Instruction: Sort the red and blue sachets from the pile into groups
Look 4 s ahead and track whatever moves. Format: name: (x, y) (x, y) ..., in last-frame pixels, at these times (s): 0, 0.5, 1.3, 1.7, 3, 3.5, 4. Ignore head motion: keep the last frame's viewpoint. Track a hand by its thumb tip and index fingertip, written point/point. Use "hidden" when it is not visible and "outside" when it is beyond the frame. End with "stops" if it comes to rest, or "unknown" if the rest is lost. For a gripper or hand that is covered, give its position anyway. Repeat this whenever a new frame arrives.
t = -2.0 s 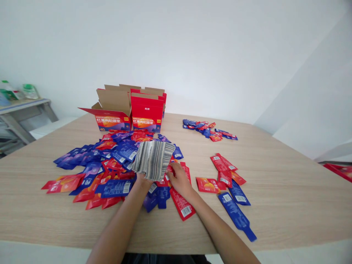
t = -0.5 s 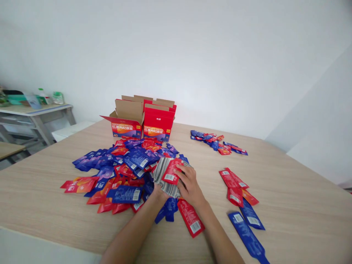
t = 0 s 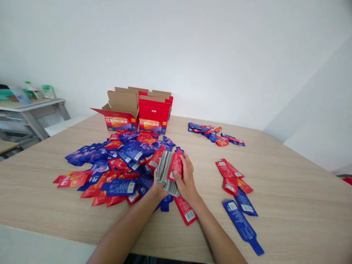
grey striped cloth: (165, 172) (164, 174) (164, 164) (164, 162) (178, 168) (166, 177) (165, 171)
red and orange sachet: (176, 166) (170, 168) (168, 169) (166, 169) (173, 173) (174, 170) (168, 170)
left hand: (165, 162)/(175, 158) (162, 163)/(169, 162) (158, 166)/(164, 160) (156, 160)/(161, 159) (168, 166)/(170, 173) (169, 164)/(179, 163) (163, 159)/(173, 161)
right hand: (175, 171)/(179, 157) (176, 177)/(167, 164) (169, 184)/(161, 169) (164, 188)/(163, 167) (170, 184)/(175, 162) (179, 170)/(175, 161) (172, 177)/(167, 163)

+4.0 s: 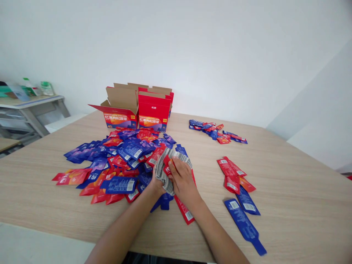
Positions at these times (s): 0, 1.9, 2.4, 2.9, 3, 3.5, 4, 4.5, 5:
grey striped cloth: (165, 169) (168, 160) (167, 159) (167, 159) (175, 164) (171, 182) (159, 161) (150, 155) (157, 159)
red and orange sachet: (168, 168) (168, 172) (179, 187) (166, 176) (171, 173) (181, 168) (168, 171) (178, 163) (184, 164)
left hand: (163, 157)/(174, 158) (164, 162)/(165, 164) unknown
right hand: (173, 175)/(168, 161) (166, 186)/(162, 171) (178, 179)/(174, 166) (167, 191)/(164, 174) (171, 185)/(169, 170) (180, 169)/(177, 159) (164, 191)/(165, 164) (177, 164)/(181, 152) (214, 163)/(222, 158)

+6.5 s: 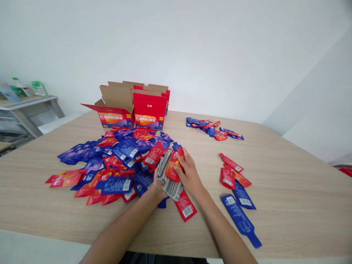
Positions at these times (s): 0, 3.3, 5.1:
red and orange sachet: (174, 167) (168, 183) (165, 169)
right hand: (174, 167)/(174, 154) (179, 168)/(170, 169) (172, 177)/(164, 164)

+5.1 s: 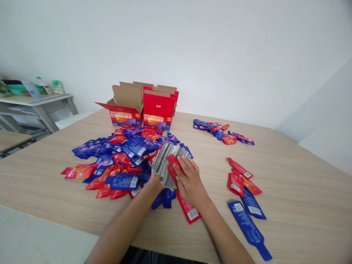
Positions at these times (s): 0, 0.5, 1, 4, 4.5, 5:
grey striped cloth: hidden (171, 170) (168, 163) (169, 162) (163, 165) (163, 168)
blue sachet: (246, 224) (246, 224) (246, 224) (226, 209) (183, 155) (181, 165)
right hand: (179, 178)/(172, 164) (177, 181)/(172, 163) (177, 174)/(176, 160) (220, 204)/(221, 195) (183, 150)/(189, 140) (169, 167)/(172, 152)

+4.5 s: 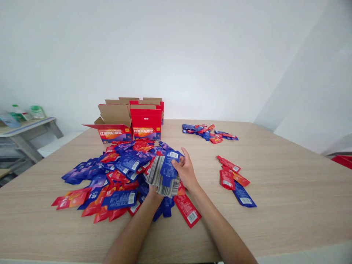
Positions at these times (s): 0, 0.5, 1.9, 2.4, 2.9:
grey striped cloth: (158, 175) (159, 178) (163, 168) (167, 169) (172, 170)
blue sachet: (170, 165) (171, 174) (160, 170) (150, 187) (158, 177)
left hand: (159, 165)/(169, 162) (157, 171)/(164, 165) (157, 172)/(164, 168) unknown
right hand: (174, 157)/(178, 147) (164, 176)/(164, 160) (163, 181)/(156, 170) (156, 198)/(152, 179) (163, 190)/(163, 169)

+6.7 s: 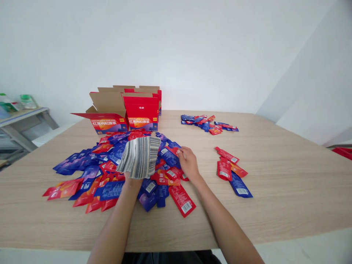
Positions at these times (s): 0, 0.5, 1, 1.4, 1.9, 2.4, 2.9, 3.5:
grey striped cloth: (140, 156) (144, 158) (149, 160) (153, 162) (158, 170) (171, 184) (155, 171) (154, 169)
red sachet with barcode: (224, 170) (223, 172) (194, 161) (191, 151) (170, 176) (177, 181) (158, 165) (156, 167)
right hand: (179, 152)/(176, 151) (205, 161)/(210, 159) (193, 160)/(201, 159) (197, 144)/(192, 153) (169, 159)/(170, 150) (179, 153)/(177, 153) (163, 176)/(159, 157) (157, 182)/(154, 163)

